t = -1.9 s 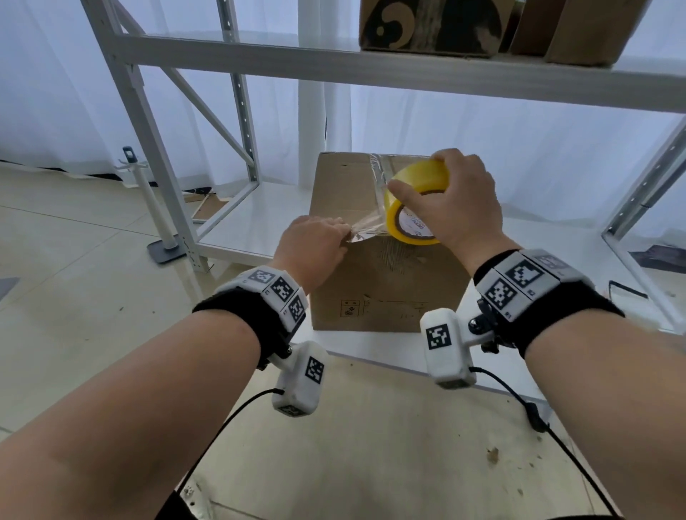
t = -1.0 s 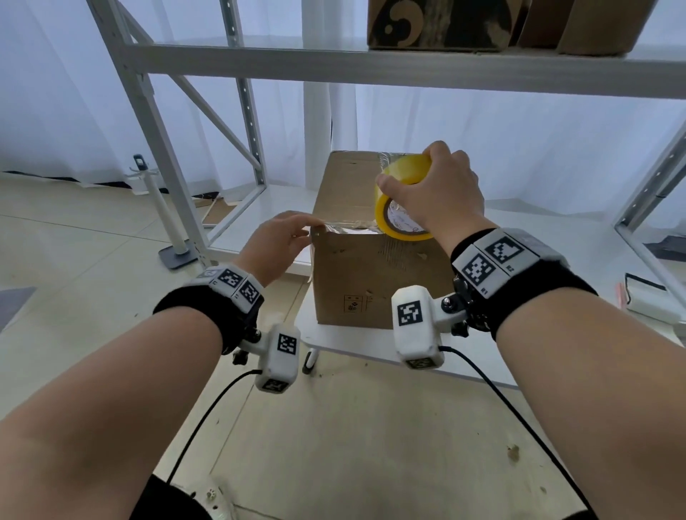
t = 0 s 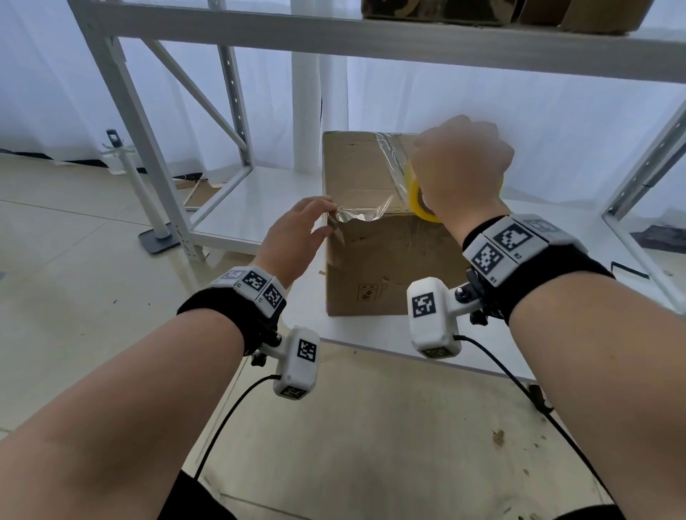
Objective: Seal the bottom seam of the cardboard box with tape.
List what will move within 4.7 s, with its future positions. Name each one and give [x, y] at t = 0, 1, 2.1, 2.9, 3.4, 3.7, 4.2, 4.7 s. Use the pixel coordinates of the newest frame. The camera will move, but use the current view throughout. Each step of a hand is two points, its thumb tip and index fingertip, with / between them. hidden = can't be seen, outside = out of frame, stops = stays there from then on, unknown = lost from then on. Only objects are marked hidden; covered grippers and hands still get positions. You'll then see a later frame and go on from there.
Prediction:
yellow tape roll: [429, 191] [428, 191] [430, 189] [436, 179] [437, 176] [465, 186] [453, 186] [465, 185]
left hand: [326, 225]/[333, 206] [336, 218]/[340, 200] [340, 214]/[343, 205] [355, 222]/[361, 203] [368, 236]/[371, 196] [370, 234]/[374, 201] [398, 239]/[399, 201] [376, 231]/[374, 205]
right hand: [426, 144]/[416, 145] [428, 140]/[421, 143] [421, 141]/[418, 134] [405, 147]/[455, 135] [402, 154]/[444, 134] [424, 169]/[463, 143] [413, 181]/[449, 141] [435, 151]/[455, 139]

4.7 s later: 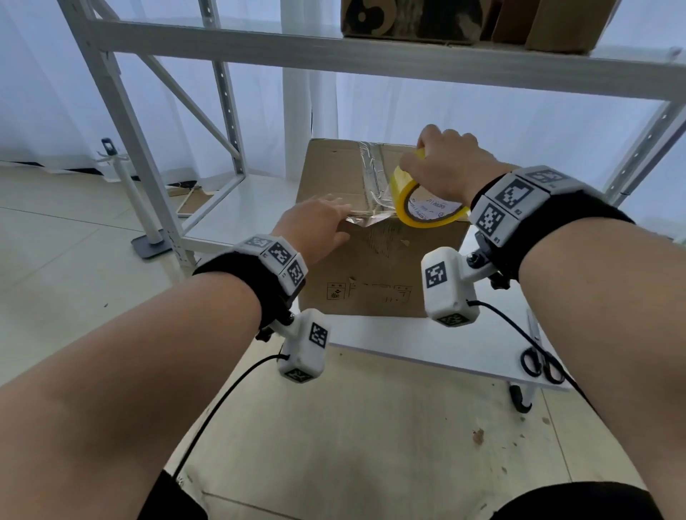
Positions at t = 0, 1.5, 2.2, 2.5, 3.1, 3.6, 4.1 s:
brown cardboard box: [375, 232] [363, 229] [367, 229] [362, 229] [366, 228] stops
yellow tape roll: [429, 190] [408, 177] [418, 185] [418, 186] [419, 184] [458, 187] [450, 189]
left hand: [350, 233]/[349, 210] [354, 225]/[352, 201] [374, 228]/[370, 207] [330, 225]/[319, 216] [364, 227]/[363, 202] [374, 232]/[369, 204] [388, 244]/[384, 203]
right hand: [399, 159]/[421, 148] [391, 145]/[435, 129] [395, 159]/[436, 137] [394, 159]/[436, 138] [401, 153]/[445, 144] [434, 161]/[481, 145] [427, 166]/[468, 144]

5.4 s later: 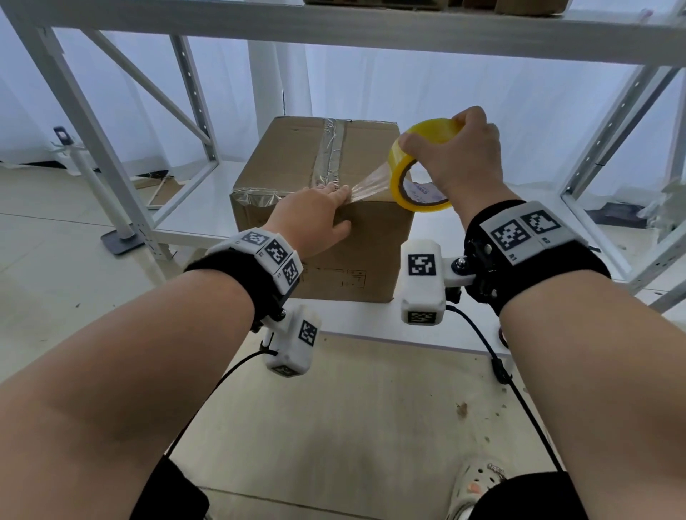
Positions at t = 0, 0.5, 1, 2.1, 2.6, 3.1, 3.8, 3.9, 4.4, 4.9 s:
yellow tape roll: [427, 165] [419, 166] [422, 166] [439, 176] [434, 182] [438, 190] [448, 211] [455, 222] [453, 226] [440, 238]
left hand: [352, 220]/[351, 181] [382, 230]/[376, 182] [306, 219]/[283, 190] [352, 222]/[354, 183] [360, 221]/[372, 184] [333, 212]/[327, 180] [371, 226]/[377, 187] [374, 227]/[380, 187] [387, 239]/[399, 190] [371, 229]/[381, 185]
right hand: [403, 132]/[450, 118] [393, 135]/[433, 111] [401, 132]/[440, 113] [411, 145]/[459, 130] [403, 154]/[453, 135] [410, 160]/[453, 148] [419, 180]/[456, 181] [426, 189]/[463, 197] [424, 197]/[465, 188] [419, 209]/[447, 211]

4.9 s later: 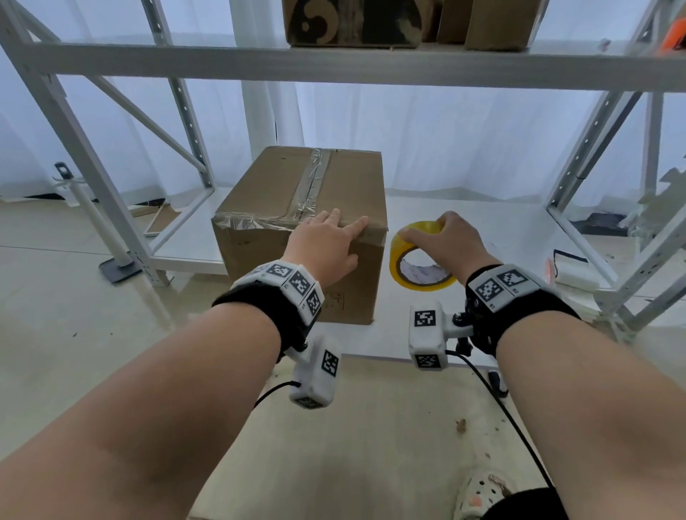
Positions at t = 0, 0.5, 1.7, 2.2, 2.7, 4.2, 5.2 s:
brown cardboard box: [304, 231] [308, 229] [303, 226] [320, 222] [350, 216] [345, 225] [347, 224]
yellow tape roll: [424, 256] [422, 276] [408, 279] [408, 279] [408, 279] [296, 302] [280, 314]
left hand: [358, 250]/[366, 209] [368, 238]/[371, 209] [353, 235]/[359, 207] [322, 238]/[332, 225] [257, 243]/[241, 205] [291, 282]/[272, 279] [290, 292]/[269, 287]
right hand: [403, 230]/[430, 230] [410, 231]/[422, 257] [379, 239]/[360, 199] [352, 246]/[343, 217] [284, 240]/[293, 218] [274, 244]/[291, 226] [276, 242]/[292, 223]

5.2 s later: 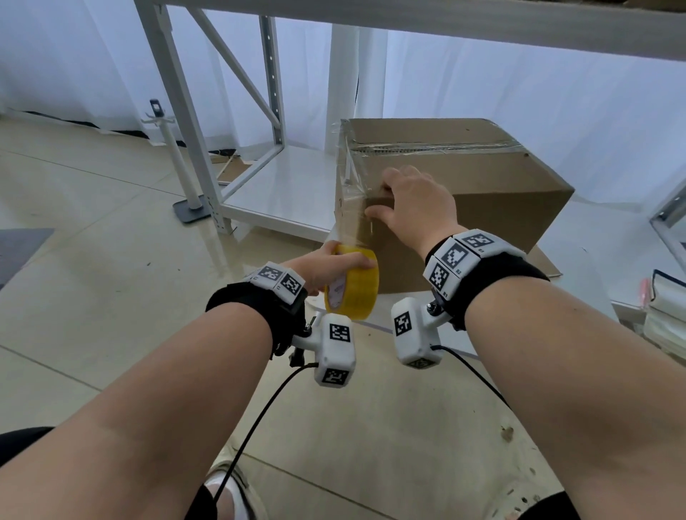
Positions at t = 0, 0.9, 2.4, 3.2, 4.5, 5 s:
yellow tape roll: [352, 282] [354, 290] [359, 293] [365, 292] [358, 281] [358, 281]
black-handled scissors: [590, 326] [590, 326] [590, 326] [590, 326] [614, 373] [637, 349]
left hand: [372, 262]/[346, 253] [365, 247]/[351, 253] [363, 233]/[350, 251] [365, 232]/[352, 252] [491, 268]/[482, 265] [485, 281]/[479, 280]
right hand: [367, 207]/[386, 190] [364, 238]/[378, 180] [362, 218]/[374, 178] [358, 223]/[375, 180] [582, 314]/[575, 312] [585, 346]/[598, 338]

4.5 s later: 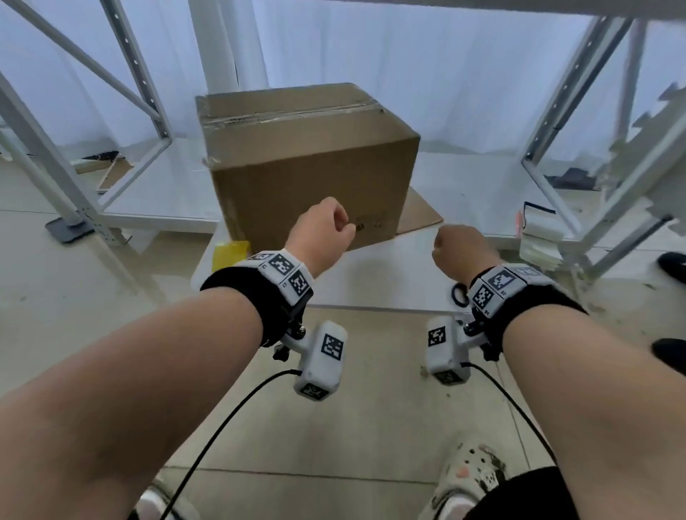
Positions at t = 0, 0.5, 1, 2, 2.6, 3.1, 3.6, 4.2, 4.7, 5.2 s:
yellow tape roll: [230, 257] [230, 257] [230, 257] [239, 277] [247, 277] [254, 275] [245, 276] [240, 277] [246, 298] [347, 276]
black-handled scissors: [461, 292] [491, 267] [482, 274] [255, 241] [278, 220] [256, 210] [225, 202] [235, 208] [264, 234] [463, 277]
left hand: [353, 221]/[346, 220] [362, 237]/[358, 237] [354, 238]/[352, 240] [229, 224]/[225, 227] [231, 218]/[231, 220] [230, 222]/[239, 231] [224, 220]/[233, 232] [234, 228]/[238, 237] [248, 260]/[247, 249] [356, 245]/[365, 230]
right hand: [444, 248]/[441, 248] [460, 276]/[471, 267] [456, 297]/[464, 293] [279, 260]/[283, 243] [308, 249]/[317, 233] [290, 239]/[294, 225] [269, 230]/[270, 218] [281, 234]/[275, 222] [290, 258]/[303, 247] [447, 290]/[475, 291]

